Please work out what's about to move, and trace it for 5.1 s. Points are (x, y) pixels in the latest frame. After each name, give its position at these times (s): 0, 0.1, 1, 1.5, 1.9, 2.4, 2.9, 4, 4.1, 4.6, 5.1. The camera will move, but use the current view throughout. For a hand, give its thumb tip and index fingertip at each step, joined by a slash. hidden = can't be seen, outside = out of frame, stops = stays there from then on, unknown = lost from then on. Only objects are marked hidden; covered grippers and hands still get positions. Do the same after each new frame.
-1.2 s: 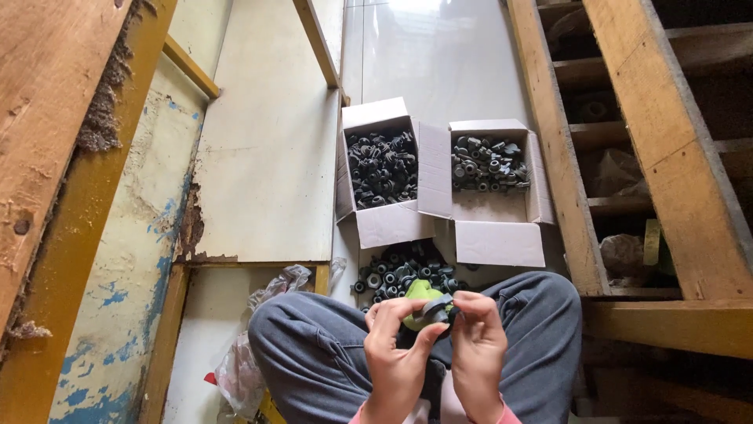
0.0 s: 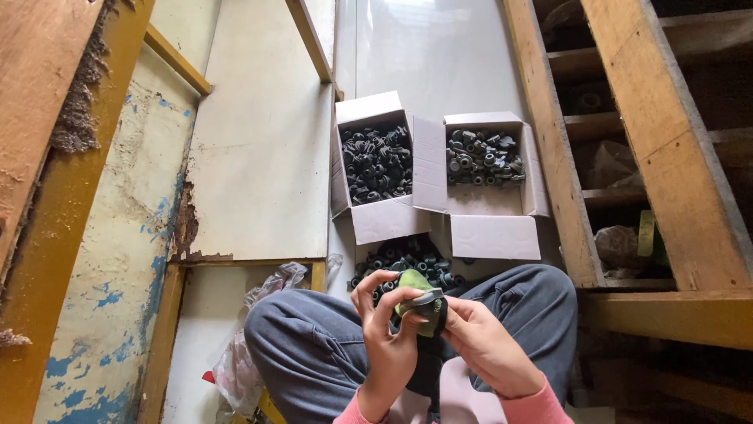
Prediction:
small gray plastic knob: (425, 300) (426, 302) (434, 299) (425, 308) (449, 331) (429, 307) (432, 306) (431, 305) (428, 302) (420, 301) (417, 304)
green and black cloth: (419, 294) (416, 296) (416, 306) (447, 295) (434, 307) (432, 290) (423, 287) (433, 294) (433, 293) (431, 298) (433, 314)
left hand: (414, 303)/(418, 296) (412, 303)/(418, 297) (418, 315)/(411, 317) (430, 324)/(421, 299) (442, 341)/(439, 313) (432, 323)/(421, 296) (426, 326)/(429, 304) (425, 314)/(424, 276) (420, 309)/(424, 279) (424, 317)/(410, 304) (408, 317)/(409, 296)
right hand: (437, 306)/(411, 305) (437, 311)/(406, 315) (446, 318)/(435, 302) (430, 321)/(451, 318) (457, 312)/(445, 298) (448, 306)/(440, 287) (441, 323)/(437, 290) (453, 297)/(432, 288) (453, 299)/(432, 281) (440, 320)/(440, 315) (445, 316)/(438, 322)

